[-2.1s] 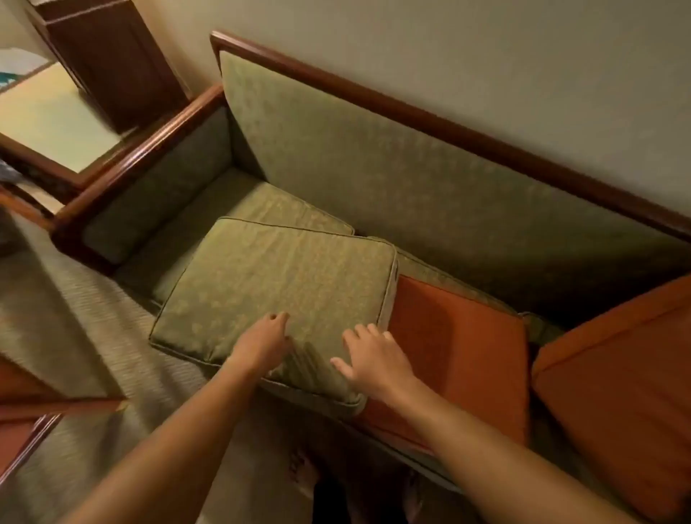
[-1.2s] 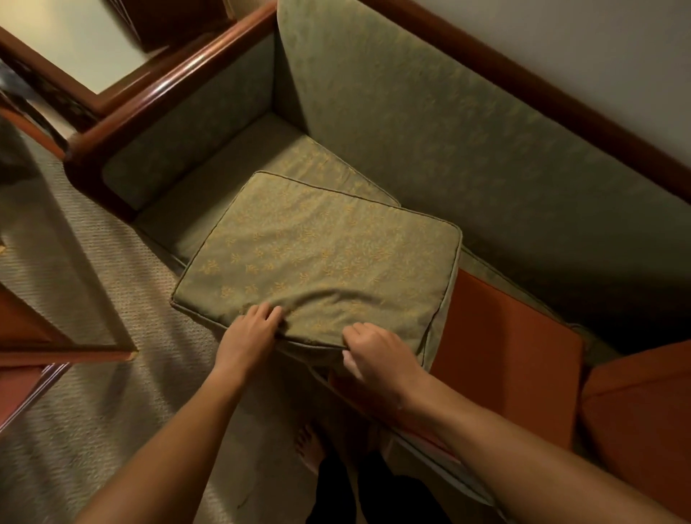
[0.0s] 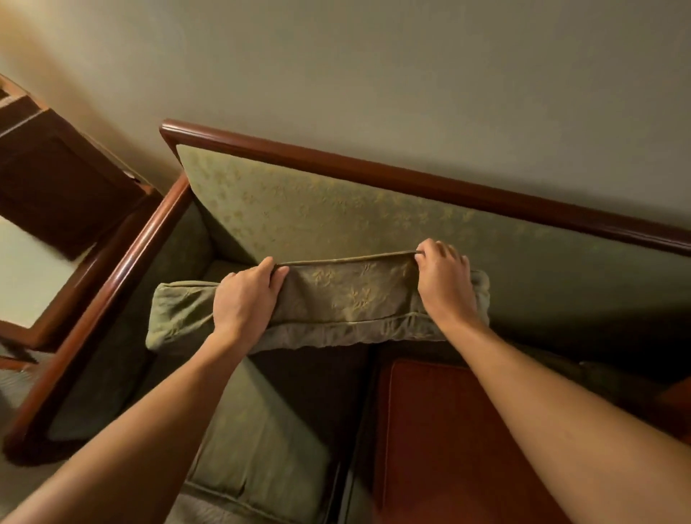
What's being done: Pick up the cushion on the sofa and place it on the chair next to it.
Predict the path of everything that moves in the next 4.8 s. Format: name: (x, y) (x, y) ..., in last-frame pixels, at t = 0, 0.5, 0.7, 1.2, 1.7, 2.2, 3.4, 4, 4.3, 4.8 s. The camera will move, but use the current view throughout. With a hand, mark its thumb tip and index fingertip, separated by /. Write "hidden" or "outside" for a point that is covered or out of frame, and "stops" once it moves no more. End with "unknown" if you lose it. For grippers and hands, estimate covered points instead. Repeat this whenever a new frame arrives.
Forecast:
green floral cushion: (324, 303) (446, 301) (511, 317) (540, 311) (526, 301) (516, 307) (502, 297) (502, 297) (502, 297) hidden
left hand: (284, 267)/(269, 281) (429, 248)/(408, 255) (512, 262)/(487, 266) (559, 248)/(543, 244) (501, 281)/(512, 243) (497, 248)/(508, 230) (405, 333)/(381, 294) outside outside outside
right hand: (422, 255)/(419, 256) (587, 271)/(579, 272) (680, 293)/(669, 295) outside (608, 296)/(611, 269) (609, 276)/(605, 263) (454, 338)/(460, 300) outside/(166, 505) outside outside

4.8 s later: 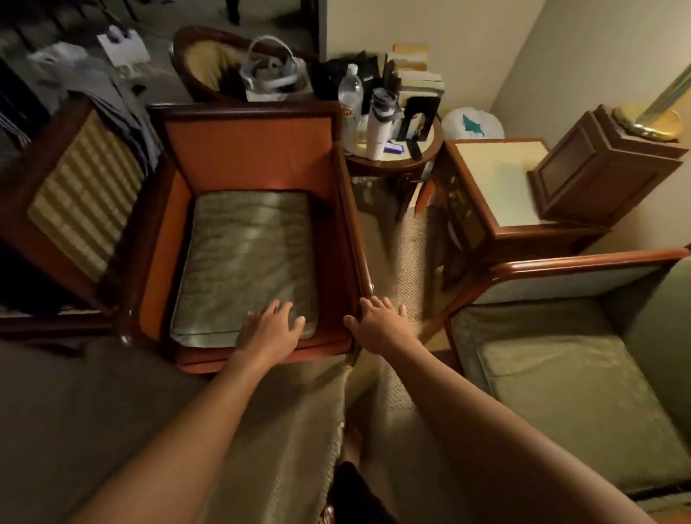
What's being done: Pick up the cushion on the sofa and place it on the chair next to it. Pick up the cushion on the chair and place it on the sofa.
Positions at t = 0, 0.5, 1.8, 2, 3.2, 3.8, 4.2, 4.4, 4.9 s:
green floral cushion: (248, 265) (248, 265) (281, 290) (276, 287) (245, 199) (363, 215) (523, 286) (566, 336) (652, 375)
left hand: (300, 315)/(289, 301) (232, 266)/(222, 260) (181, 278)/(182, 283) (172, 269)/(179, 275) (195, 82)/(183, 94) (344, 28)/(343, 48) (647, 140)/(597, 154) outside outside
right hand: (346, 314)/(362, 302) (288, 269)/(303, 260) (185, 255)/(181, 254) (181, 244)/(184, 245) (241, 83)/(250, 84) (402, 51)/(423, 76) outside outside outside

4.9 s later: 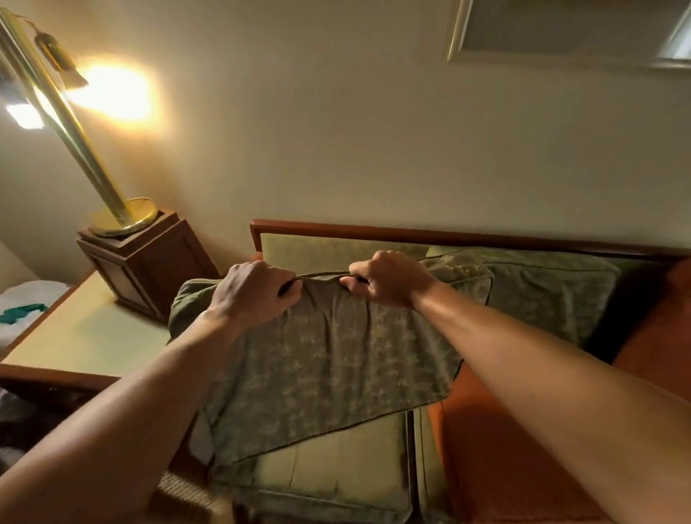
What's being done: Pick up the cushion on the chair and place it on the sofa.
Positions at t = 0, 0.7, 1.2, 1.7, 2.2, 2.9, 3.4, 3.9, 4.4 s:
green floral cushion: (329, 351) (342, 300) (332, 299) (334, 299) (333, 297) (332, 290) stops
left hand: (298, 281)/(281, 293) (313, 235)/(301, 239) (307, 242)/(301, 243) (312, 236)/(309, 234) (323, 240)/(323, 232) (464, 281)/(458, 268) (488, 312)/(479, 308) (488, 349)/(471, 344) (495, 357)/(477, 361)
right hand: (343, 278)/(364, 280) (336, 234)/(350, 242) (332, 244)/(344, 245) (348, 245)/(350, 242) (367, 257)/(372, 236) (532, 318)/(534, 297) (561, 333)/(561, 318) (526, 351)/(523, 344) (511, 359)/(508, 363)

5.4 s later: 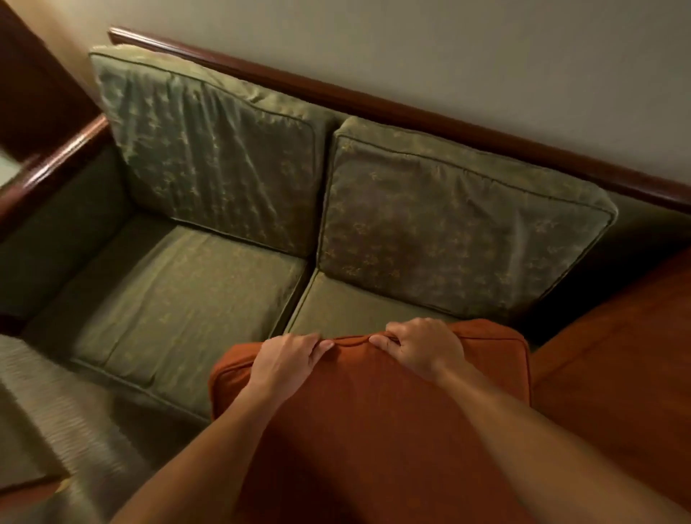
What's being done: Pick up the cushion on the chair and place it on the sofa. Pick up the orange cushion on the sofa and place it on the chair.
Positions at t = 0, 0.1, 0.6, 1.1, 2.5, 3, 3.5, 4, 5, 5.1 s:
orange cushion: (373, 438) (353, 476) outside hidden hidden hidden outside outside hidden hidden
left hand: (333, 340)/(317, 345) (302, 371)/(283, 378) outside unknown
right hand: (372, 338)/(395, 343) (340, 366)/(368, 360) outside unknown

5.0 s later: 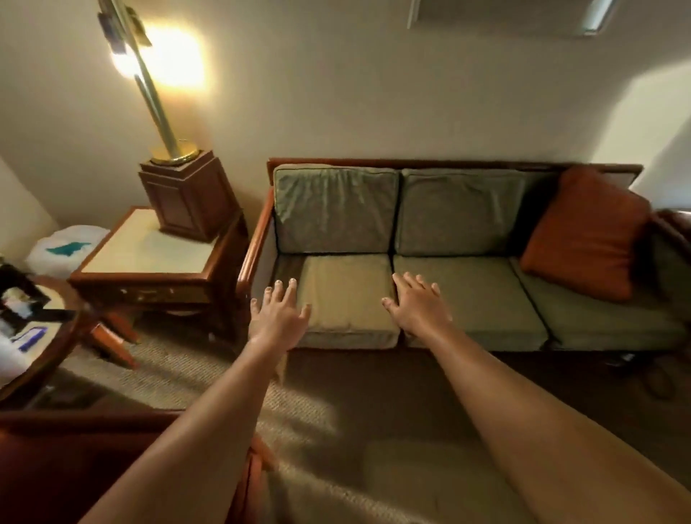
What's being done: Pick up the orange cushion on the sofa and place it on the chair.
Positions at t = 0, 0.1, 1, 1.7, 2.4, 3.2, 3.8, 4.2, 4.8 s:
orange cushion: (585, 232) (585, 232) (585, 232) (585, 232) (585, 232) (589, 236) (603, 284) (634, 273) (634, 273)
left hand: (308, 302)/(293, 277) (371, 289)/(354, 265) (612, 238)/(599, 227) (623, 210)/(610, 205) (577, 222)/(566, 206) (563, 227)/(559, 214) (562, 261)/(561, 258) (649, 273)/(650, 269) outside
right hand: (383, 296)/(397, 270) (440, 291)/(453, 267) (683, 265)/outside (684, 234)/outside (632, 243)/(644, 248) (628, 275)/(634, 285) (640, 325)/(639, 329) (680, 317)/(678, 324) outside

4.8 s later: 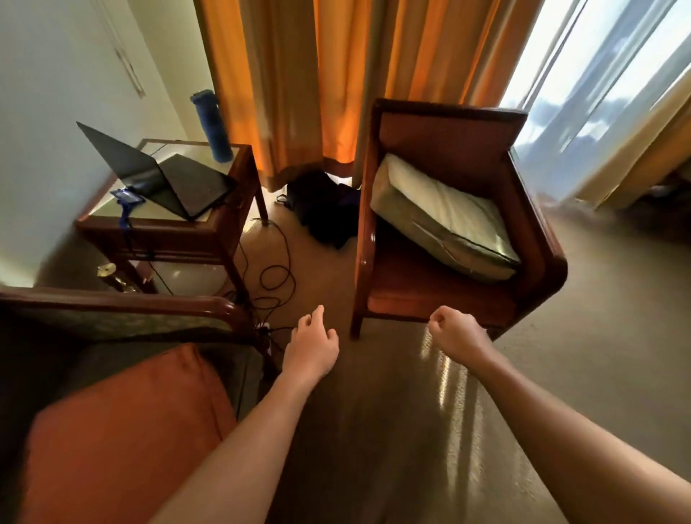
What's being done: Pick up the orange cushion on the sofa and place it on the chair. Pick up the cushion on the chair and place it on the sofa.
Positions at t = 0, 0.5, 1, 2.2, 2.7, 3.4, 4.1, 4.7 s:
green floral cushion: (443, 219) (443, 219) (443, 219) (443, 219) (429, 215) (446, 205) (393, 220) (197, 331)
left hand: (332, 327)/(319, 304) (408, 246)/(398, 230) (428, 185)/(421, 176) (422, 166)/(414, 165) (421, 167)/(414, 171) (420, 158)/(413, 167) (325, 211)/(316, 228) outside
right hand: (432, 319)/(430, 325) (490, 247)/(486, 251) (493, 194)/(492, 197) (454, 180)/(459, 183) (452, 186)/(455, 192) (455, 166)/(460, 172) (370, 171)/(376, 178) (85, 243)/(119, 239)

